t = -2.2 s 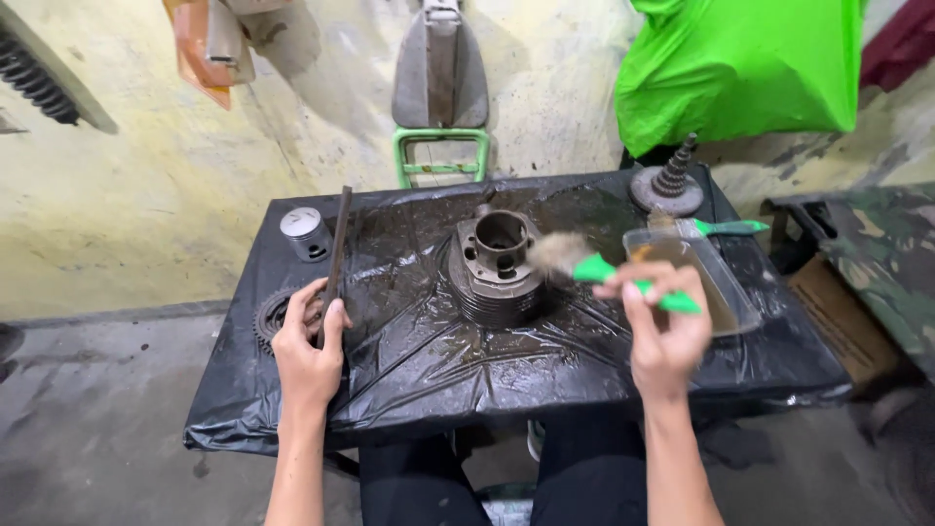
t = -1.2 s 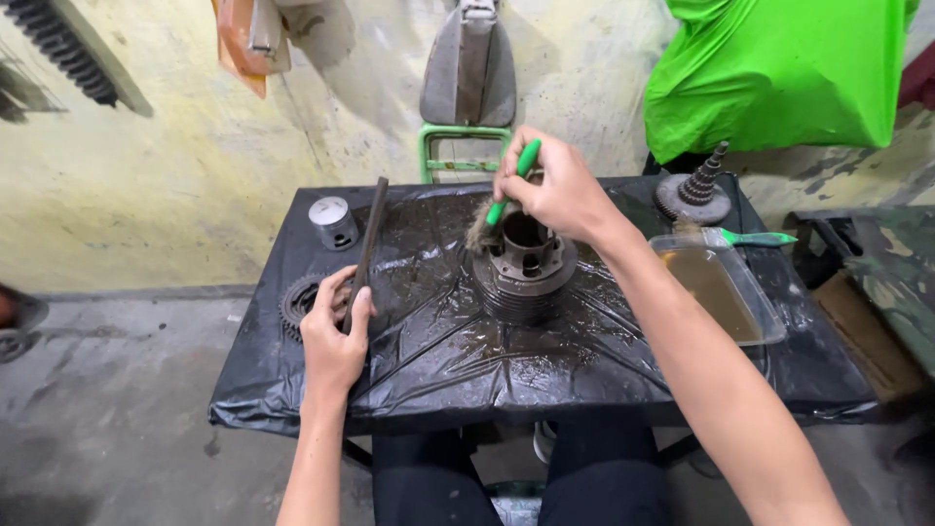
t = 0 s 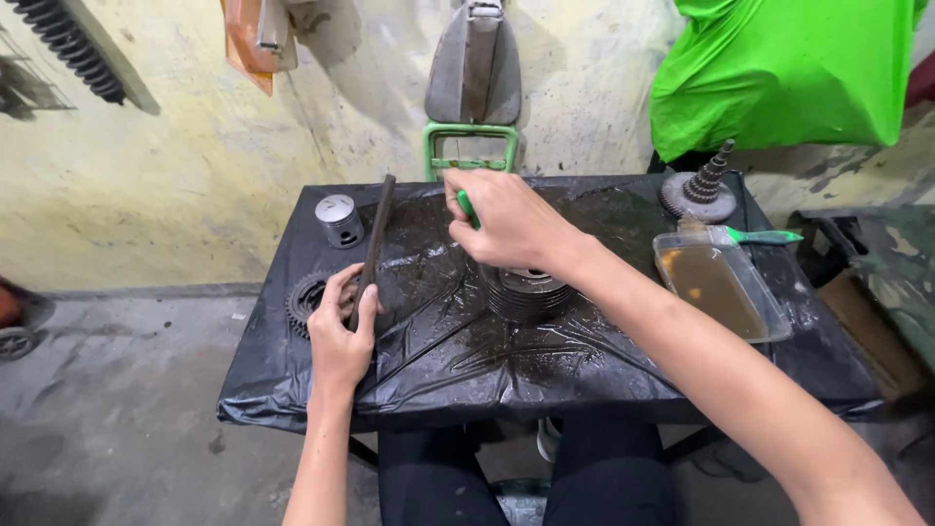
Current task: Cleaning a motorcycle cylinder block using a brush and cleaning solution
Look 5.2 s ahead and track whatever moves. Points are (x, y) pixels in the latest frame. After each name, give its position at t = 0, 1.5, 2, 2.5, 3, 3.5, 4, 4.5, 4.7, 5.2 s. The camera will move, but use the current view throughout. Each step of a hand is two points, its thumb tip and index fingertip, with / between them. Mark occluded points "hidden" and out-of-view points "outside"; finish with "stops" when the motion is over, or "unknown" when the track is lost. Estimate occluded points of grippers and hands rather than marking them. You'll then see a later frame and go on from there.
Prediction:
green-handled paintbrush: (466, 205) (533, 247) (580, 253) (559, 254) (530, 248) (531, 238) (580, 248) (592, 248) (613, 237) (572, 253)
right hand: (460, 222)/(464, 216) (526, 253)/(527, 251) (609, 244)/(610, 254) (594, 250)/(588, 258) (544, 246)/(548, 248) (546, 236)/(557, 239) (602, 239)/(608, 249) (627, 245)/(630, 251) (677, 249)/(648, 250) (591, 250)/(613, 257)

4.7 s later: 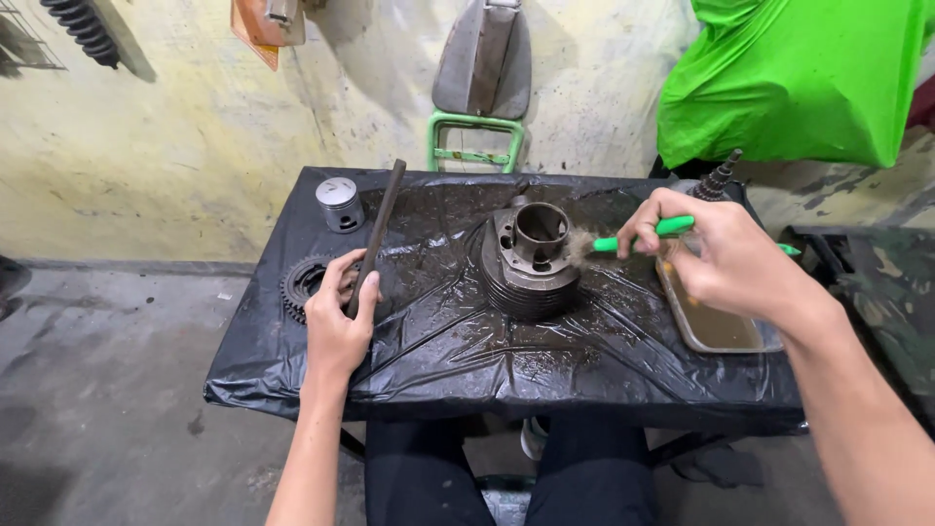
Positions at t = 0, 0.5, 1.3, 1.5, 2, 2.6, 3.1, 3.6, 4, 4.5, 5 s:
green-handled paintbrush: (622, 240) (581, 253) (632, 302) (562, 295) (582, 313) (578, 317) (617, 309) (605, 304) (592, 295) (605, 305) (597, 298)
right hand: (685, 256)/(657, 255) (601, 251)/(622, 260) (645, 295)/(661, 318) (578, 286)/(596, 301) (599, 314)/(610, 317) (610, 318)/(615, 326) (653, 306)/(663, 323) (638, 298)/(645, 312) (609, 306)/(622, 306) (635, 324)/(625, 332) (616, 310)/(609, 334)

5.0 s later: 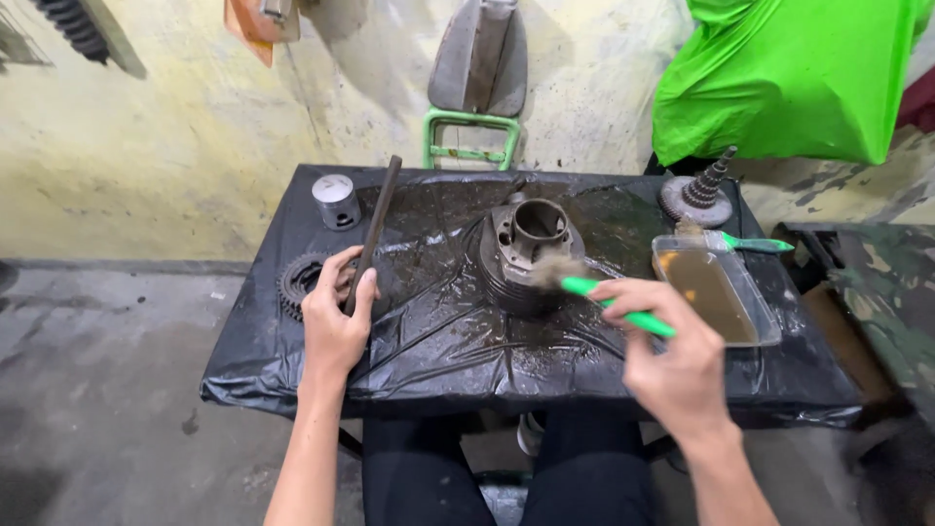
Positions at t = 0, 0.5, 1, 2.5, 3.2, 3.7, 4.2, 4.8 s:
green-handled paintbrush: (595, 291) (539, 270) (621, 270) (598, 221) (522, 186) (486, 176) (453, 227) hidden
right hand: (613, 303)/(606, 326) (558, 281)/(552, 300) (648, 285)/(636, 293) (608, 224)/(603, 237) (525, 184)/(521, 182) (508, 182)/(464, 183) (485, 221)/(465, 245) (489, 273)/(472, 294)

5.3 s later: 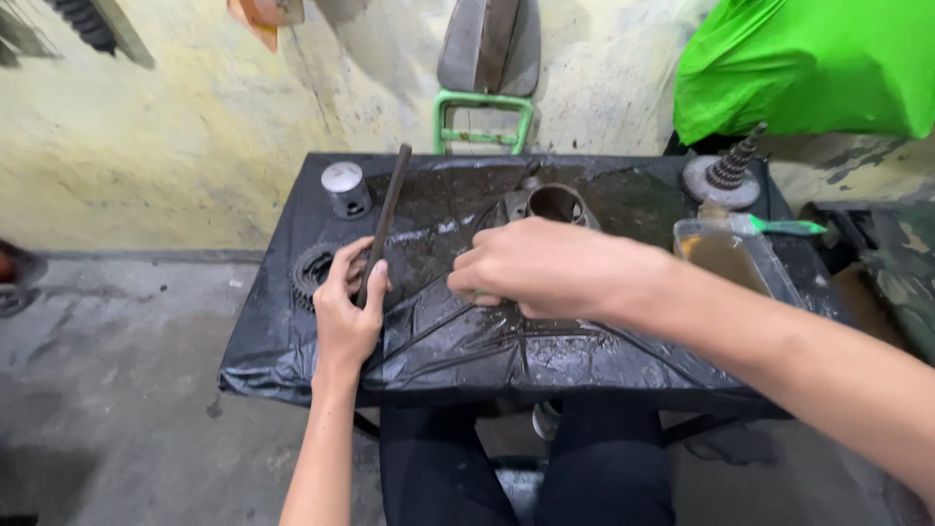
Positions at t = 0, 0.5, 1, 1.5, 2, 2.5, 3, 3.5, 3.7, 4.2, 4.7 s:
green-handled paintbrush: hidden (552, 275) (598, 266) (596, 268) (627, 213) (643, 271) (594, 172) (454, 193) (434, 262) (410, 313) (547, 330)
right hand: (515, 281)/(498, 305) (603, 269)/(561, 293) (643, 265)/(612, 279) (664, 286)/(615, 291) (655, 226)/(643, 242) (680, 288)/(663, 324) (619, 168)/(609, 178) (470, 195)/(451, 211) (462, 262)/(450, 274) (454, 310)/(431, 307) (527, 400)/(533, 401)

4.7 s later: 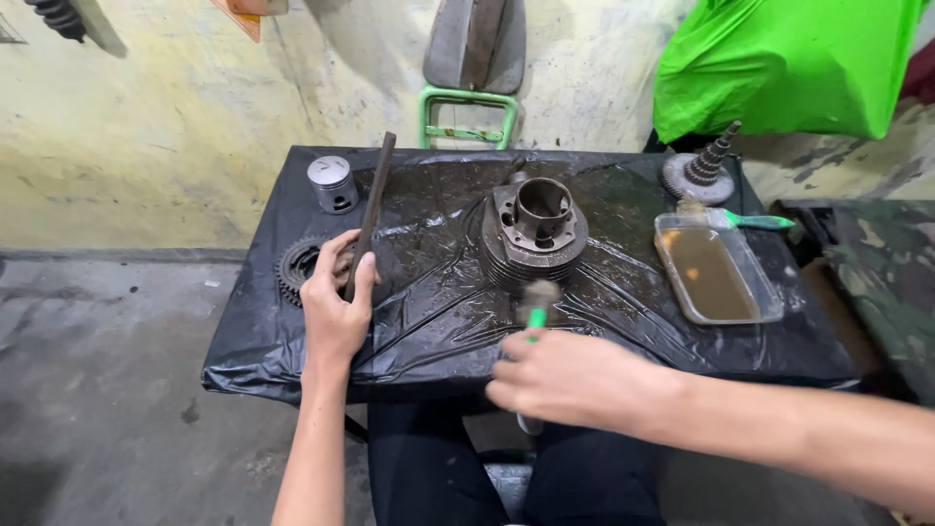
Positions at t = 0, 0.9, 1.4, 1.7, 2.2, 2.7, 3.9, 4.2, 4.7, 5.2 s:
green-handled paintbrush: (536, 321) (608, 311) (598, 315) (521, 285) (478, 225) (479, 238) (492, 237) (506, 284) (498, 212) (489, 236)
right hand: (517, 390)/(524, 391) (626, 320)/(630, 317) (607, 322)/(632, 335) (506, 294)/(540, 300) (446, 249)/(464, 239) (453, 263)/(456, 257) (467, 261)/(470, 259) (490, 308)/(489, 308) (493, 209)/(507, 200) (485, 232)/(491, 231)

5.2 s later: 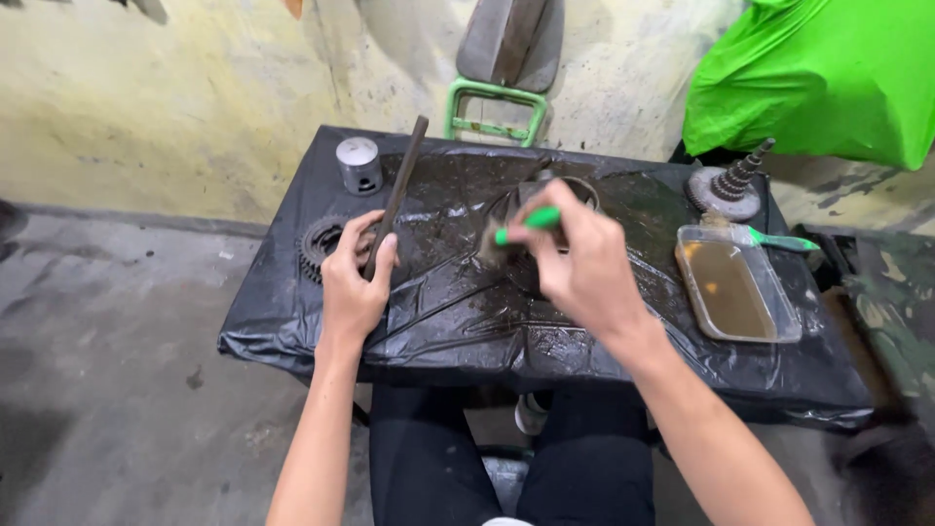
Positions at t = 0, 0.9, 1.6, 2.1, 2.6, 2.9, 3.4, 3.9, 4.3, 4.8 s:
green-handled paintbrush: (516, 229) (505, 218) (592, 261) (581, 254) (571, 252) (639, 275) (590, 269) (635, 296) (637, 210) (638, 294)
right hand: (512, 226)/(519, 224) (501, 226)/(504, 219) (599, 269)/(605, 270) (587, 258)/(596, 261) (578, 257)/(588, 261) (649, 281)/(660, 289) (599, 280)/(604, 284) (641, 323)/(646, 329) (636, 215)/(641, 220) (636, 314)/(632, 328)

